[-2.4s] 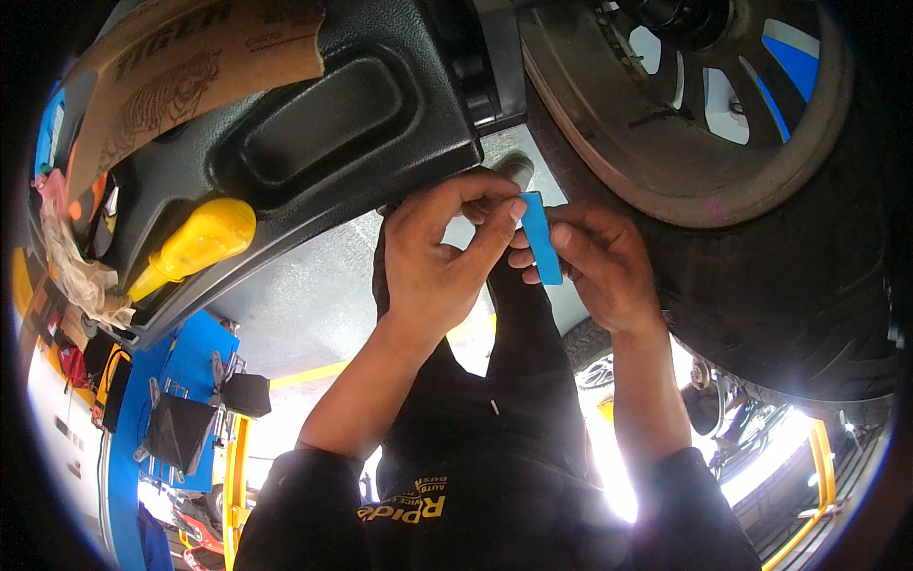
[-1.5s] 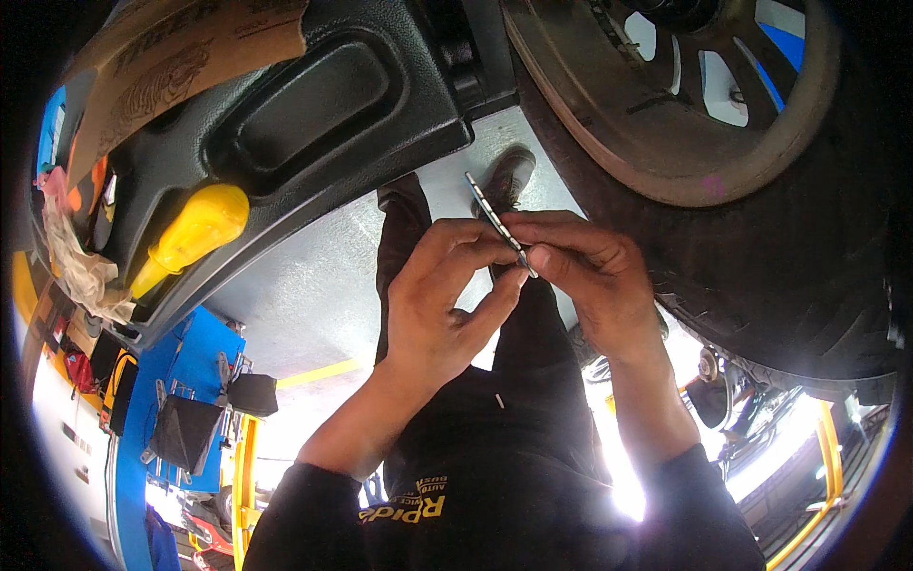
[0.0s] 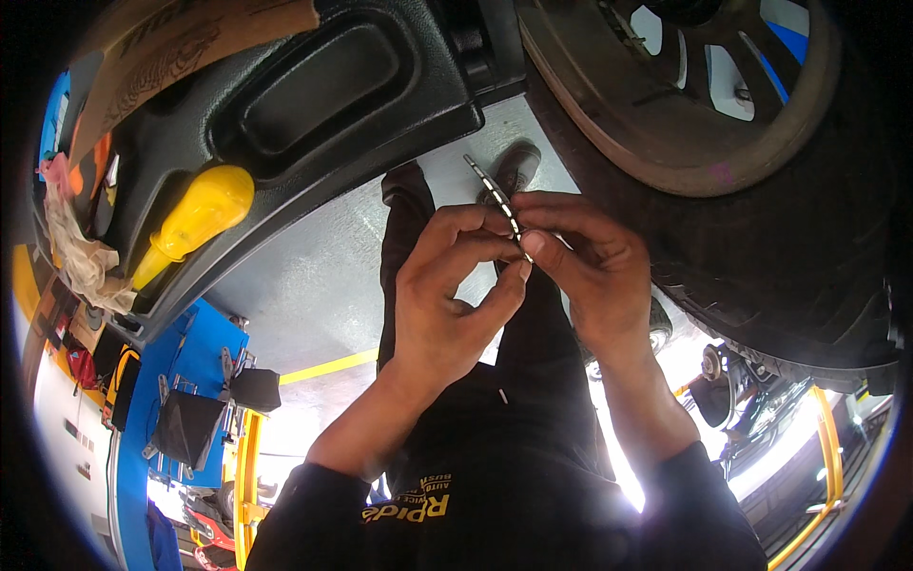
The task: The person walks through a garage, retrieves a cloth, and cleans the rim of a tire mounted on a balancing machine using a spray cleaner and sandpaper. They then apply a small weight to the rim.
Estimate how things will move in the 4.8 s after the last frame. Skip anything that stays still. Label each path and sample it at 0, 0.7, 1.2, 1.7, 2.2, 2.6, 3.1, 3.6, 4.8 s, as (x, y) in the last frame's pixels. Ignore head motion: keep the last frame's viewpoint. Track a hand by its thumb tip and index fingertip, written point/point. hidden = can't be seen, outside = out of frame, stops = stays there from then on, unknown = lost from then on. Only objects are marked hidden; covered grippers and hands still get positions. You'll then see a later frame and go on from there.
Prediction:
adhesive wheel weight strip: (504, 207) (500, 206) (498, 205) (495, 199) (497, 190) (494, 193) (512, 250) (530, 374) (564, 308)
blue backing film: hidden hidden hidden hidden hidden (483, 181) (508, 238) (318, 295) (242, 139)
left hand: (514, 272)/(518, 255) (512, 269)/(518, 254) (507, 266)/(514, 250) (513, 265)/(511, 246) (521, 254)/(515, 239) (513, 250)/(510, 236) (490, 290)/(487, 278) (243, 320)/(214, 318) (541, 311)/(563, 270)
right hand: (529, 243)/(527, 211) (526, 241)/(525, 210) (523, 241)/(524, 213) (522, 236)/(524, 217) (527, 223)/(529, 210) (519, 234)/(519, 215) (535, 296)/(533, 255) (591, 419)/(537, 363) (610, 347)/(553, 308)

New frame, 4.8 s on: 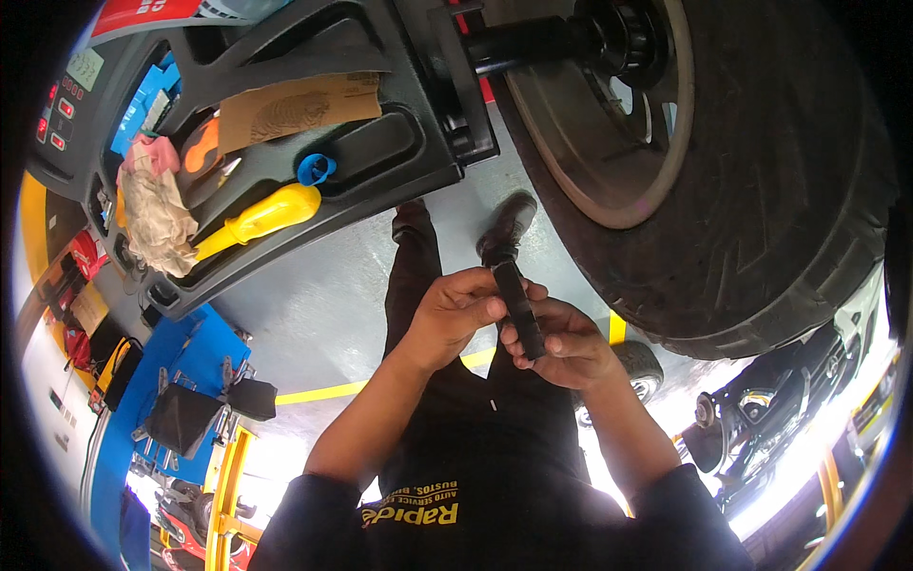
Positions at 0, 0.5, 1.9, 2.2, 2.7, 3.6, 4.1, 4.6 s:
adhesive wheel weight strip: (519, 310) (529, 181) (538, 164) (553, 133) (556, 121) (556, 124) stops
left hand: (499, 307)/(519, 282) (525, 200)/(524, 186) (523, 163)/(536, 154) (538, 124)/(546, 124) (549, 109)/(550, 106) (550, 114)/(549, 107) stops
right hand: (557, 344)/(513, 312) (529, 289)/(516, 280) (545, 181)/(559, 174) (578, 137)/(581, 140) (582, 136)/(586, 124) (582, 141)/(584, 132) stops

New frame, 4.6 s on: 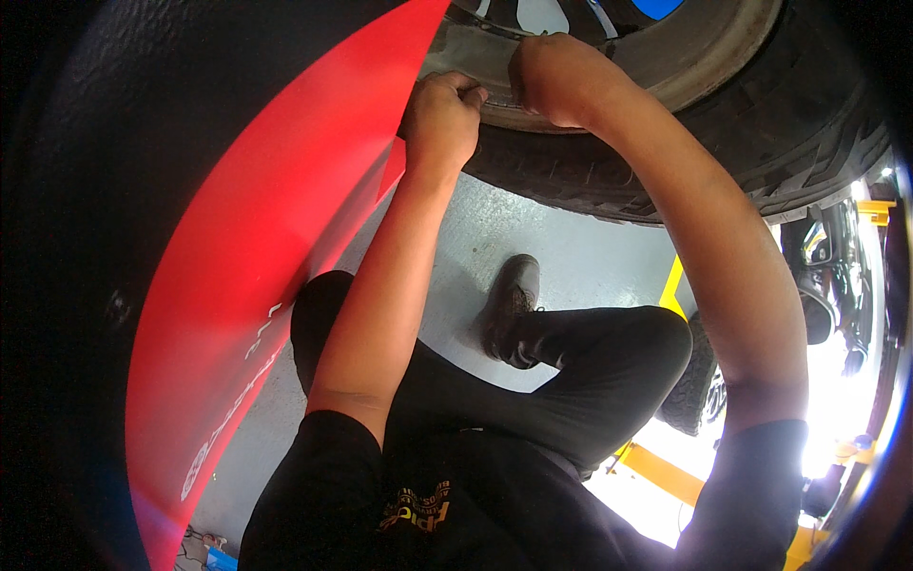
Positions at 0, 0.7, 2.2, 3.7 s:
adhesive wheel weight strip: (502, 103) (495, 86) (533, 121) hidden
alloy wheel with black tire: (653, 80) (653, 80) outside hidden
left hand: (484, 91)/(473, 87) (456, 91)/(465, 80) (489, 185)/(507, 118) (735, 89)/(703, 72)

